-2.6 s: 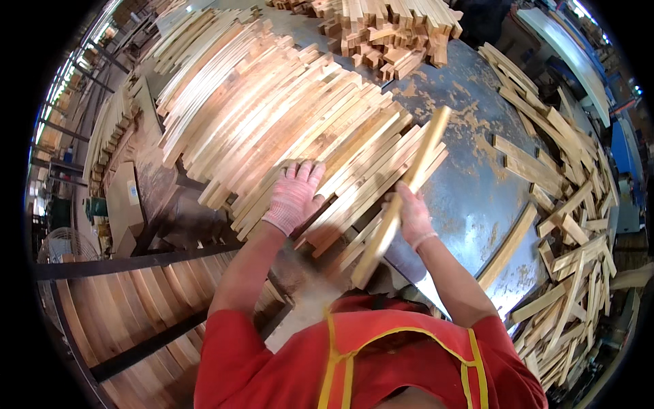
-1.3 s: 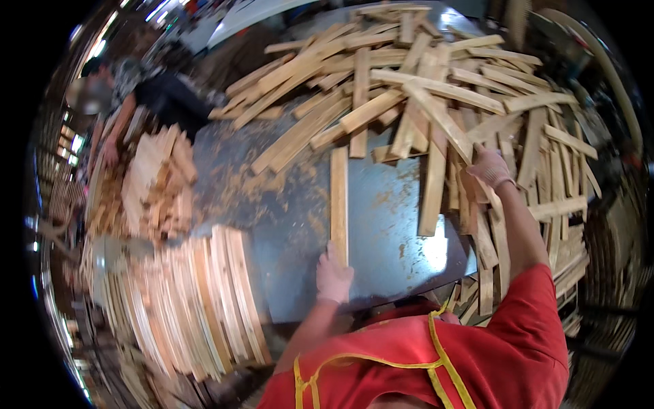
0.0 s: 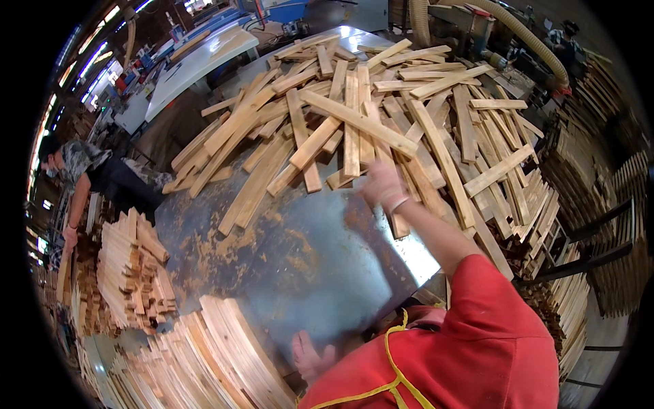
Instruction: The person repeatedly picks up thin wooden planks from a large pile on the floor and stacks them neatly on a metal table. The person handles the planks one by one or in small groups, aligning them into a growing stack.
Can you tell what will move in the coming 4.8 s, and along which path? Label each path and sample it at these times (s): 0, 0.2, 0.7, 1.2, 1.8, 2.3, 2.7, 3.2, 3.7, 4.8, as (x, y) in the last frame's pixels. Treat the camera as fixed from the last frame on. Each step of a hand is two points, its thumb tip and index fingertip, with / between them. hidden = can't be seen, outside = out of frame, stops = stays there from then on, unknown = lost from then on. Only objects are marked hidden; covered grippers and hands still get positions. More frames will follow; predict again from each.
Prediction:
thin wooden plank: (441, 158) (438, 156) (326, 249) (268, 301) (299, 277) (307, 281) (271, 317) (265, 355) hidden hidden
thin wooden plank: (360, 123) (360, 123) (353, 114) (305, 197) (306, 219) (306, 219) (306, 219) (267, 301) (240, 324) hidden
thin wooden plank: (386, 174) (386, 174) (386, 174) (379, 171) (373, 169) (316, 269) (276, 313) (274, 351) hidden hidden
thin wooden plank: (450, 81) (450, 81) (450, 81) (450, 81) (450, 81) (450, 81) (450, 81) (450, 81) (297, 260) hidden
left hand: (331, 349)/(302, 333) (354, 320)/(333, 298) (341, 259)/(335, 253) (305, 337)/(288, 332) (330, 325)/(299, 313) (329, 304)/(311, 296) (306, 353)/(284, 351) (333, 323)/(300, 317) (321, 332)/(312, 326) (350, 313)/(326, 293)
right hand: (361, 183)/(367, 173) (439, 169)/(451, 156) (373, 143)/(377, 121) (343, 217)/(352, 187) (377, 200)/(384, 194) (321, 284)/(320, 280) (336, 255)/(333, 229) (336, 264)/(324, 246) (322, 264)/(318, 253) (379, 225)/(378, 195)

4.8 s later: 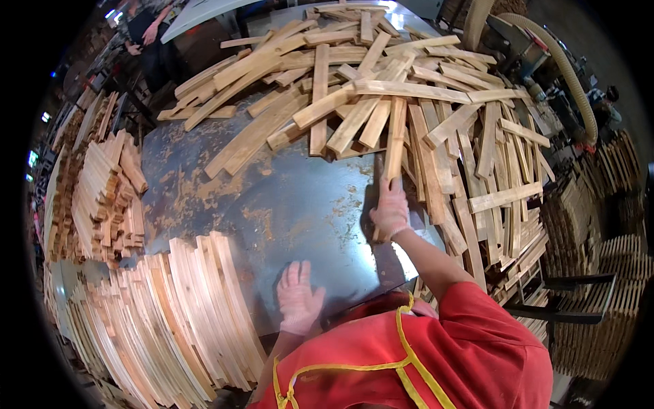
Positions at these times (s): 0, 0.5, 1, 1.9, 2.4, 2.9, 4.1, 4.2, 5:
thin wooden plank: (393, 158) (365, 218) hidden hidden hidden hidden hidden hidden hidden
thin wooden plank: (414, 90) (414, 90) (414, 90) (248, 283) hidden hidden hidden hidden hidden
thin wooden plank: (498, 95) (498, 95) (498, 95) (498, 95) (307, 228) (248, 280) (252, 287) (252, 287) hidden
thin wooden plank: hidden hidden hidden (446, 102) (446, 102) (308, 214) (306, 225) (306, 222) (259, 266)
thin wooden plank: (382, 110) (382, 110) (382, 110) (382, 110) (382, 110) (382, 110) (382, 110) (352, 164) (278, 199)
left hand: (321, 291)/(303, 264) (344, 277)/(337, 264) (352, 267)/(320, 244) (265, 322)/(240, 308) (308, 288)/(280, 271) (269, 332)/(241, 319) (319, 279)/(290, 261) (317, 276)/(291, 255) (282, 315)/(254, 301)
right hand: (376, 209)/(385, 178) (366, 270)/(354, 252) (326, 138)/(330, 120) (353, 217)/(363, 200) (329, 201)/(327, 193) (347, 221)/(338, 202) (359, 165)/(372, 148) (356, 167)/(364, 159) (285, 224)/(285, 201)

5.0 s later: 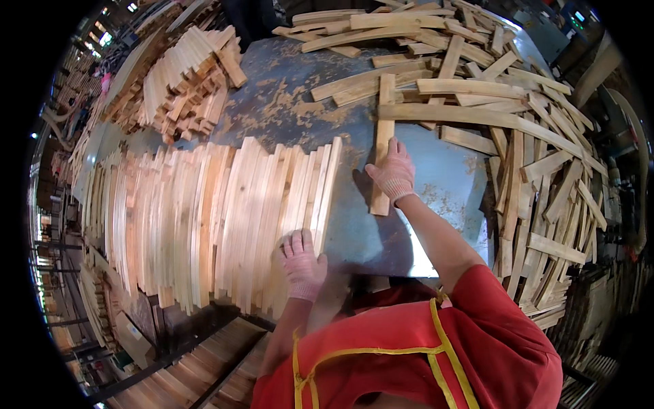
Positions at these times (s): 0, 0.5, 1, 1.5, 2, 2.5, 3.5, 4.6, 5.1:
thin wooden plank: (384, 143) (383, 122) (382, 179) (325, 217) hidden hidden hidden hidden hidden
thin wooden plank: (450, 115) (388, 112) (388, 167) (337, 211) (346, 199) (257, 212) (207, 228) hidden hidden
thin wooden plank: (552, 138) (552, 138) (552, 138) (552, 138) (454, 162) (328, 231) (344, 204) hidden hidden
thin wooden plank: hidden hidden (564, 140) (564, 140) (564, 140) (564, 140) (429, 136) hidden hidden
bundle of wooden planks: hidden hidden hidden hidden hidden hidden (324, 217) (326, 236) (362, 223)
left hand: (322, 256)/(303, 230) (363, 200)/(346, 176) (379, 248)/(376, 234) (343, 275)/(323, 248) (342, 264)/(343, 240) (270, 260)/(256, 233) (339, 259)/(336, 233) (290, 303)/(289, 300) (338, 225)/(314, 227)
right hand: (373, 171)/(383, 150) (424, 128)/(420, 99) (393, 242)/(408, 219) (337, 250)/(340, 229) (453, 152)/(452, 151) (334, 255)/(335, 241) (407, 148)/(403, 120) (363, 215)/(370, 202) (380, 199)/(384, 185)

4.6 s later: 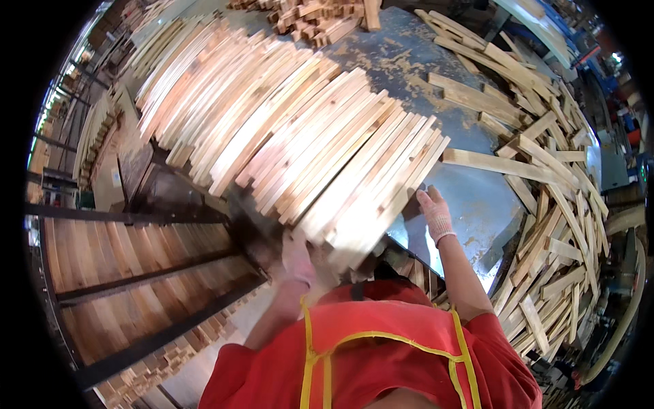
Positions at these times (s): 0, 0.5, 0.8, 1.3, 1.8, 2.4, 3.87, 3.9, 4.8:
thin wooden plank: (501, 166) (501, 166) (501, 166) (501, 166) (501, 166) (500, 151) hidden hidden hidden
bundle of wooden planks: (376, 189) (410, 199) (444, 187) (443, 187) (390, 186) (389, 178) (392, 133) (392, 124) outside
left hand: (303, 230)/(301, 228) (397, 185)/(370, 176) (446, 178)/(420, 154) (428, 174)/(430, 139) (343, 218)/(347, 188) (366, 242)/(361, 212) (337, 166)/(327, 132) (335, 155)/(325, 123) outside
right hand: (420, 191)/(425, 187) (436, 189)/(441, 182) (466, 187)/(466, 182) (476, 202)/(472, 186) (409, 205)/(411, 197) (487, 149)/(484, 150) (439, 178)/(441, 174) (440, 168)/(442, 163) (387, 40)/(397, 40)

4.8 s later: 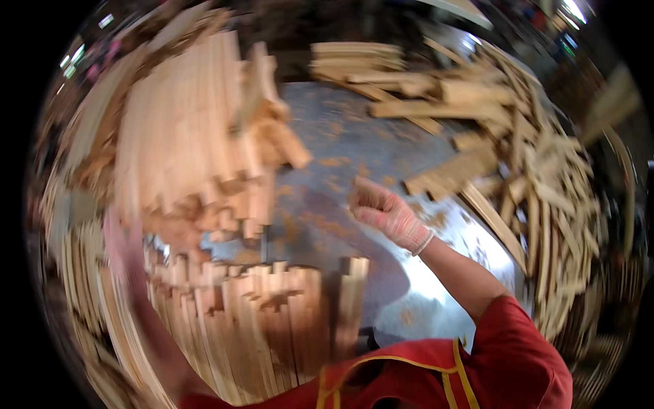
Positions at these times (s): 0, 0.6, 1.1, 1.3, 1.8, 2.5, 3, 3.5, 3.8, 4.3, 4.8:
bundle of wooden planks: (184, 128) (172, 120) stops
thin wooden plank: hidden (470, 224) (431, 268) (397, 290) (349, 324) hidden hidden hidden hidden hidden hidden
thin wooden plank: hidden (533, 193) (533, 193) (533, 193) (533, 193) (409, 266) (415, 263) (355, 334) hidden hidden hidden
thin wooden plank: hidden hidden hidden (436, 229) (436, 229) (436, 229) (391, 246) (326, 296) hidden hidden hidden
thin wooden plank: hidden (541, 249) (532, 243) (486, 275) (368, 333) hidden hidden hidden hidden hidden hidden
thin wooden plank: hidden hidden hidden hidden hidden (539, 229) (476, 282) (377, 339) hidden hidden hidden
thin wooden plank: hidden hidden hidden hidden hidden hidden hidden hidden hidden (554, 227) (492, 289)
left hand: (134, 217)/(116, 204) (418, 320)/(407, 291) (432, 306)/(422, 287) (406, 323)/(383, 303) (361, 365)/(339, 355) (401, 322)/(380, 306) (437, 327)/(417, 304) (398, 383)/(377, 374) (407, 380)/(389, 365) (466, 354)/(458, 332) (464, 352)/(460, 331)
right hand: (358, 213)/(354, 182) (474, 249)/(480, 225) (524, 221)/(529, 209) (478, 265)/(493, 244) (363, 336)/(357, 309) (536, 264)/(548, 253) (476, 300)/(474, 279) (374, 369)/(371, 349) (475, 304)/(472, 288) (553, 238)/(566, 228) (487, 281)/(499, 254)

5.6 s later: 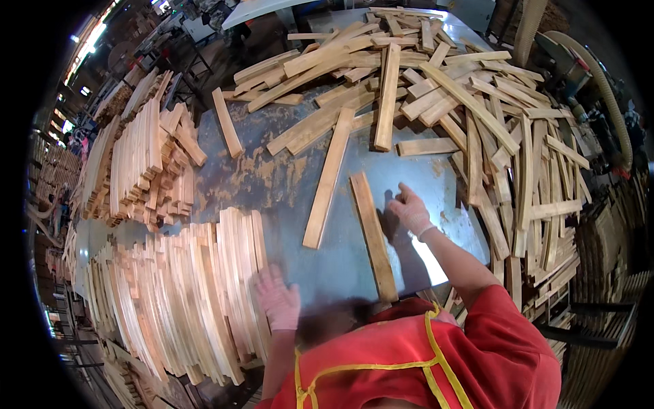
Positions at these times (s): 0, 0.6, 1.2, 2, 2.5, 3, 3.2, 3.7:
thin wooden plank: (329, 177) (332, 185) (268, 282) hidden hidden hidden hidden hidden
thin wooden plank: (373, 235) (373, 235) (373, 235) (326, 225) (312, 232) (279, 278) (278, 276) hidden
thin wooden plank: (387, 97) (385, 106) (298, 262) (277, 289) hidden hidden hidden hidden
thin wooden plank: hidden (370, 100) (370, 100) (370, 100) (356, 160) (284, 272) (282, 271) (288, 269)
thin wooden plank: hidden hidden hidden (402, 132) (402, 132) (402, 132) (402, 132) (365, 152)
left hand: (294, 286)/(272, 268) (338, 245)/(333, 233) (330, 334)/(312, 316) (373, 275)/(349, 250) (330, 279)/(320, 267) (315, 309)/(288, 299) (302, 313)/(277, 299) (315, 314)/(308, 293)
right hand: (390, 203)/(400, 187) (372, 140)/(379, 129) (304, 291)/(313, 270) (353, 180)/(363, 169) (355, 210)/(353, 204) (300, 307)/(306, 284) (305, 287)/(302, 274) (397, 150)/(383, 128)

